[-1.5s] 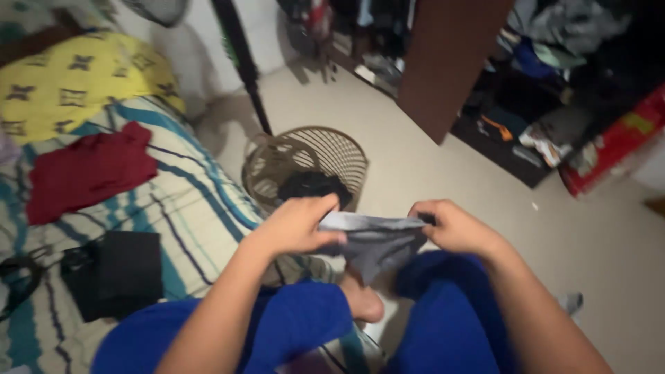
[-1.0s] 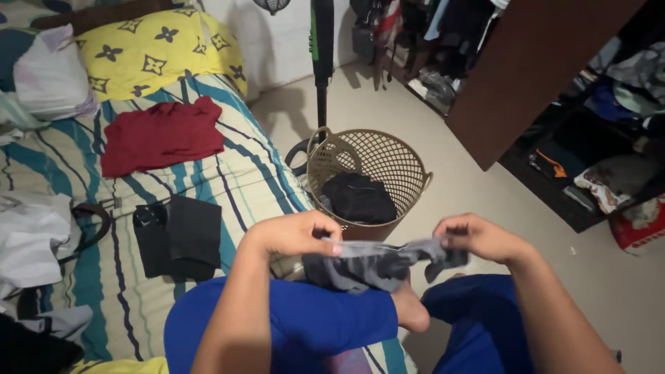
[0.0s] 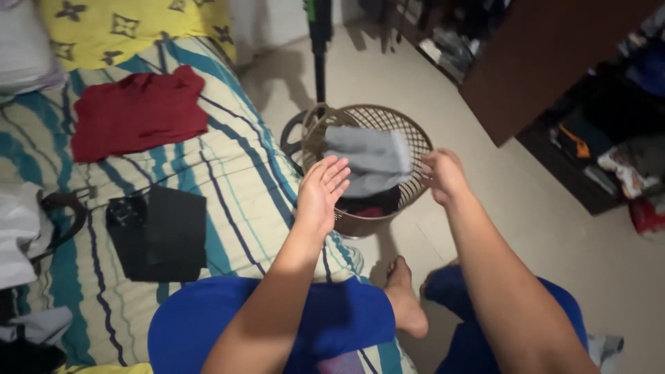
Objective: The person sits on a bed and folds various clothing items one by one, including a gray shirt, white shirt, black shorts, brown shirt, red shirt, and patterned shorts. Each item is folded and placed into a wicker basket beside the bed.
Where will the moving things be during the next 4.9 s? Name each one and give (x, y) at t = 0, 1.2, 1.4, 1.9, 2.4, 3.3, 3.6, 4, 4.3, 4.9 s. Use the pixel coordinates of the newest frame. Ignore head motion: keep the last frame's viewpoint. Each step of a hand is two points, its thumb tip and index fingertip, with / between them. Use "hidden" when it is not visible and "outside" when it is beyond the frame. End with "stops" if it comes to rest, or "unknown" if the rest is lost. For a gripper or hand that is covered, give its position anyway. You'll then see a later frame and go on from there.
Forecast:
black underwear: hidden outside outside outside outside outside outside outside (610, 326) (546, 341)
left hand: (322, 164)/(334, 157) (599, 346)/(597, 346) outside/(619, 345) (637, 270)/(647, 267) outside (657, 186)/(627, 185) outside outside outside outside
right hand: (427, 157)/(426, 150) outside outside outside outside outside outside outside (644, 272)/(621, 241) (574, 285)/(572, 275)

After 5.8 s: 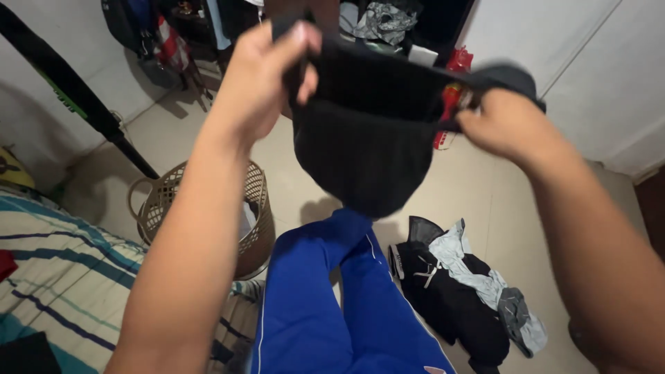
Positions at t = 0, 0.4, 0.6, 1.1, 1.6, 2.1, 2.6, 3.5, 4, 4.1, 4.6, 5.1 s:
black underwear: (366, 135) (337, 287) (335, 278) (339, 247) (332, 243) (208, 174) (226, 222) stops
black shorts with white drawstring: (416, 265) (416, 265) (416, 265) (416, 265) (416, 265) (416, 265) (416, 265) (429, 252) (416, 253) (417, 243) (426, 229) (231, 160)
left hand: (296, 37)/(305, 45) (234, 353)/(227, 335) (254, 245)/(249, 248) (290, 266)/(291, 254) (282, 185)/(292, 194) (142, 168)/(142, 153) (222, 224)/(223, 212) (403, 235)/(402, 234) (401, 230)/(400, 228) (403, 229)/(399, 228) (409, 232)/(415, 188) (181, 173)/(191, 157)
right hand: (458, 118)/(468, 123) outside/(502, 366) (458, 268)/(454, 266) (390, 264)/(388, 257) (305, 206)/(299, 185) (192, 147)/(171, 132) (278, 209)/(273, 196) (425, 282)/(424, 274) (418, 261)/(417, 259) (428, 250)/(424, 249) (436, 229)/(440, 220) (254, 168)/(245, 154)

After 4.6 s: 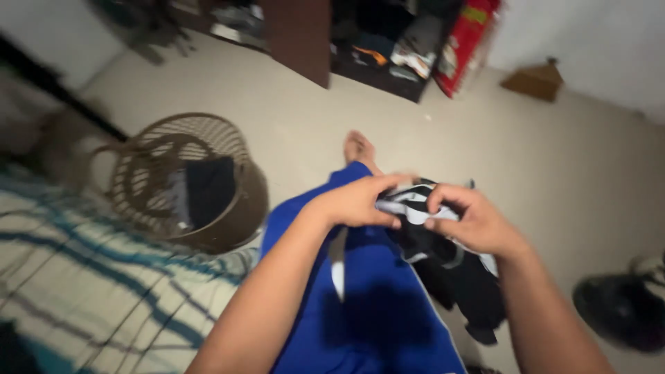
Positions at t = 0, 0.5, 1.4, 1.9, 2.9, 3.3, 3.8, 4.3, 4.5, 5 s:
black shorts with white drawstring: (418, 216) (201, 131) (187, 197) stops
black pants: (473, 291) (473, 291) (458, 263) (468, 277) (593, 260) (498, 284) (470, 176) (258, 202) (6, 82) outside
left hand: (395, 228)/(407, 176) (115, 162)/(126, 142) (413, 229)/(415, 221) (413, 215)/(419, 213) (487, 270)/(483, 219) (554, 183)/(595, 153) (377, 166)/(371, 143) (307, 253)/(225, 153) (150, 148)/(147, 95) outside
right hand: (426, 225)/(432, 214) (205, 156)/(193, 139) (427, 276)/(433, 270) (431, 281)/(436, 276) outside (496, 247)/(516, 197) (632, 164)/outside (294, 99)/(286, 69) outside outside

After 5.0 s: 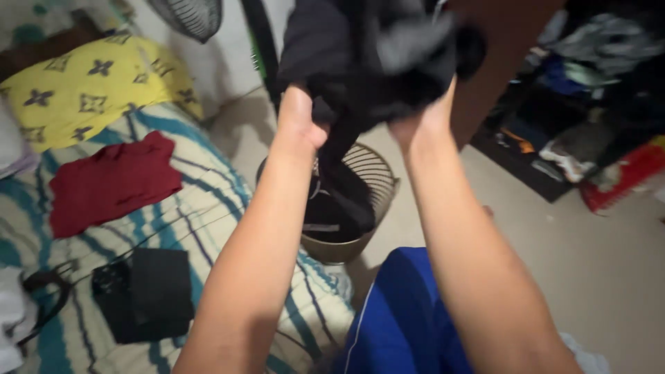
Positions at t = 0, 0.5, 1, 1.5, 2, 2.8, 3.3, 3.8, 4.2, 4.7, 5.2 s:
black pants: (364, 68) (312, 185) (284, 192) (309, 190) (323, 189) (329, 183) stops
light gray garment: outside outside outside outside outside outside outside (561, 366) (600, 332) outside outside
left hand: (311, 59)/(335, 59) (291, 194)/(287, 194) (351, 182)/(346, 175) (276, 185)/(262, 179) (313, 173)/(304, 165) (467, 232)/(463, 222) (567, 318)/(577, 312) (562, 309)/(563, 311) (577, 334)/(576, 310) outside outside
right hand: (436, 42)/(410, 35) (365, 176)/(361, 174) (510, 197)/(502, 192) (377, 218)/(368, 210) (437, 225)/(428, 216) (500, 248)/(493, 237) outside (519, 372)/(525, 367) (635, 361)/(637, 360) outside outside

